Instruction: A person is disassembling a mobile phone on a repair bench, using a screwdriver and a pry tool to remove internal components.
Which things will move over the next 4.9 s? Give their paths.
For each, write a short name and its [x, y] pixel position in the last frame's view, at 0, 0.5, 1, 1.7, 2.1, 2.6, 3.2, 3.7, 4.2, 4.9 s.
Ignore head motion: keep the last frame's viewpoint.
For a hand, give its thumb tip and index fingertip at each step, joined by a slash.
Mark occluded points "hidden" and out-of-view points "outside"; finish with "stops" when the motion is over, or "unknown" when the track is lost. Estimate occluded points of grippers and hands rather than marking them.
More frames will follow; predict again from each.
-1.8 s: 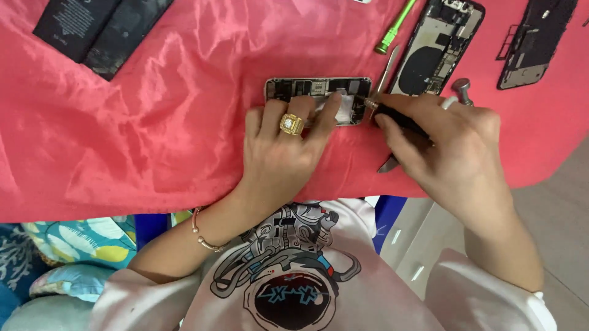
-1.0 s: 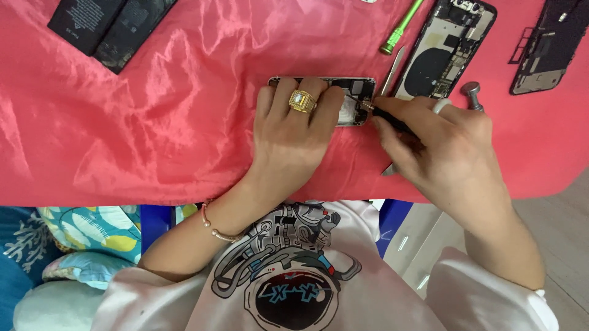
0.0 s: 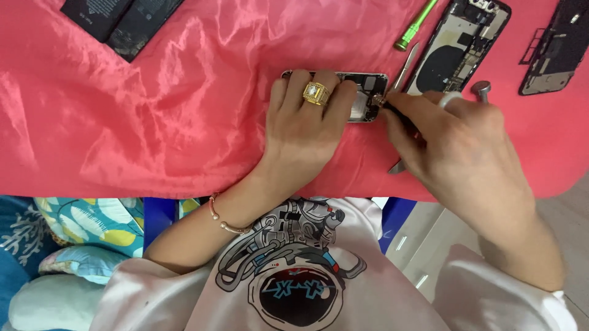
black precision screwdriver: [401, 116] [368, 102] [371, 109] [379, 111] [370, 101] [383, 112] [455, 128] [463, 128] [465, 129] [470, 132]
left hand: [333, 80]/[344, 92] [309, 137]/[325, 123] [301, 140]/[324, 125] [303, 142]/[325, 125] [304, 140]/[323, 124] [308, 139]/[327, 124] [336, 92]/[350, 102] [354, 88]/[364, 90] [353, 86]/[359, 92] [304, 113]/[296, 75]
right hand: [388, 113]/[396, 107] [401, 121]/[402, 132] [384, 109]/[405, 118] [377, 113]/[395, 112] [372, 113]/[392, 110] [382, 119]/[380, 102] [440, 126]/[444, 117] [447, 125]/[452, 117] [448, 127]/[453, 117] [455, 130]/[457, 122]

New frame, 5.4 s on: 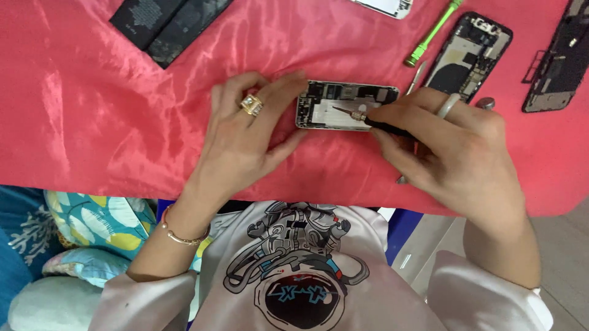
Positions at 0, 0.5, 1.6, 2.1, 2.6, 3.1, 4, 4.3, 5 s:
black precision screwdriver: [385, 127] [344, 107] [334, 102] [336, 104] [336, 104] [338, 103] [355, 110] [351, 107] [343, 104]
left hand: [309, 128]/[299, 84] [297, 116]/[287, 82] [290, 111]/[284, 79] [294, 114]/[285, 79] [293, 112]/[284, 80] [296, 114]/[284, 80] [303, 118]/[291, 82] [307, 119]/[294, 82] [300, 117]/[289, 82]
right hand: [377, 127]/[372, 113] [337, 110]/[333, 96] [327, 102]/[325, 92] [326, 103]/[326, 93] [327, 105]/[327, 92] [330, 103]/[329, 93] [346, 111]/[344, 97] [342, 108]/[341, 93] [335, 103]/[333, 93]

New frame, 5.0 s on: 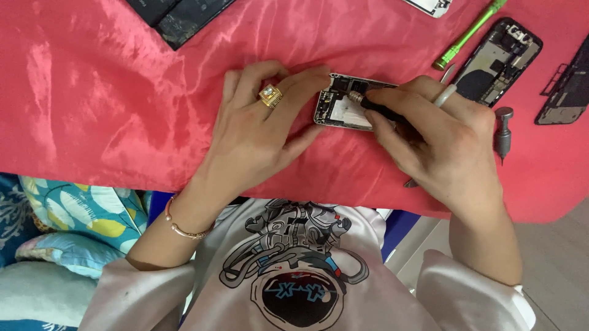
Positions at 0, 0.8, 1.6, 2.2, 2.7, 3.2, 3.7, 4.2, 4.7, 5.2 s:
black precision screwdriver: [380, 109] [380, 107] [388, 110] [403, 151] [410, 163] [407, 185] [419, 193] [427, 219] [435, 256] [442, 293]
left hand: [329, 118]/[322, 79] [330, 116]/[322, 79] [336, 121]/[327, 80] [329, 139]/[340, 118] [331, 155]/[338, 146] [332, 165]/[332, 164] [340, 183]/[350, 177] [344, 219]/[358, 213] [356, 261]/[371, 269] [368, 304]/[381, 321]
right hand: [371, 107]/[370, 96] [373, 107]/[371, 95] [381, 113]/[381, 95] [386, 150]/[397, 143] [391, 165]/[400, 155] [391, 185]/[393, 172] [404, 192]/[407, 180] [414, 222]/[416, 201] [429, 252]/[420, 236] [436, 296]/[440, 280]

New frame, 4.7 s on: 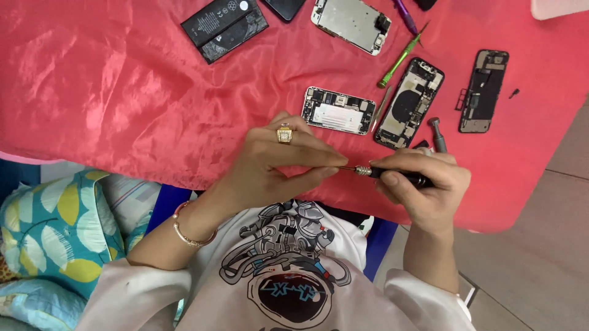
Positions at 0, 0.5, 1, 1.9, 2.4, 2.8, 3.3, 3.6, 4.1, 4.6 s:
black precision screwdriver: [388, 173] [398, 199] [391, 170] [376, 115] [348, 93] stops
left hand: [335, 169]/[343, 158] [345, 196]/[353, 189] [338, 169]/[345, 160] [307, 120]/[311, 69] [307, 111]/[308, 66] [303, 107]/[306, 64] stops
right hand: [383, 168]/[377, 164] [394, 200]/[395, 189] [387, 173]/[386, 163] [366, 111]/[370, 110] [338, 91]/[342, 90] [339, 90]/[345, 90] [339, 90]/[344, 89] stops

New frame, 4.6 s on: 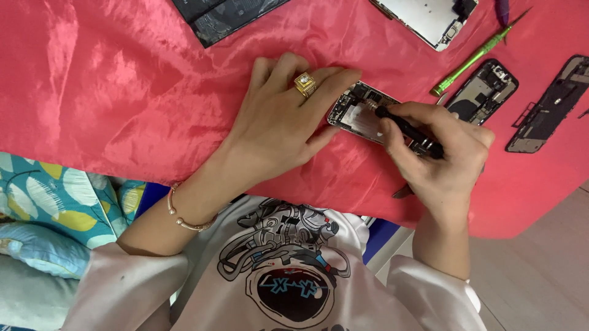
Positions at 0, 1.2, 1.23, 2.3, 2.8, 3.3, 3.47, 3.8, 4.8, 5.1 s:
left hand: [336, 125]/[353, 75] [351, 126]/[360, 75] [351, 126]/[360, 75] [361, 123]/[365, 76] [358, 126]/[364, 76] [348, 129]/[358, 77] stops

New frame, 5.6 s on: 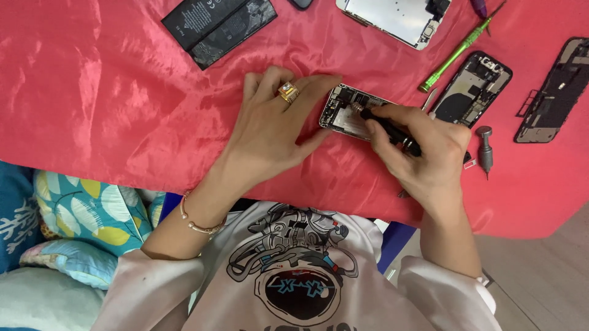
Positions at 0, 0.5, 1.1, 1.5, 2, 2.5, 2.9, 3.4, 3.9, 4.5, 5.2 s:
black precision screwdriver: [382, 122] [393, 145] [396, 150] [394, 148] [393, 149] [394, 147] [393, 129] [388, 115] [384, 115] [384, 115] [376, 115]
left hand: [330, 130]/[335, 81] [332, 123]/[341, 111] [334, 127]/[339, 120] [334, 127]/[339, 120] [333, 127]/[338, 120] [336, 129]/[342, 116] [332, 122]/[332, 90] stops
right hand: [373, 121]/[374, 115] [382, 143]/[393, 136] [388, 146]/[397, 143] [384, 145]/[395, 142] [385, 144]/[394, 139] [386, 144]/[395, 138] [381, 127]/[389, 118] [377, 112]/[382, 105] [373, 113]/[377, 106] [372, 112]/[376, 105] [364, 115]/[367, 103]

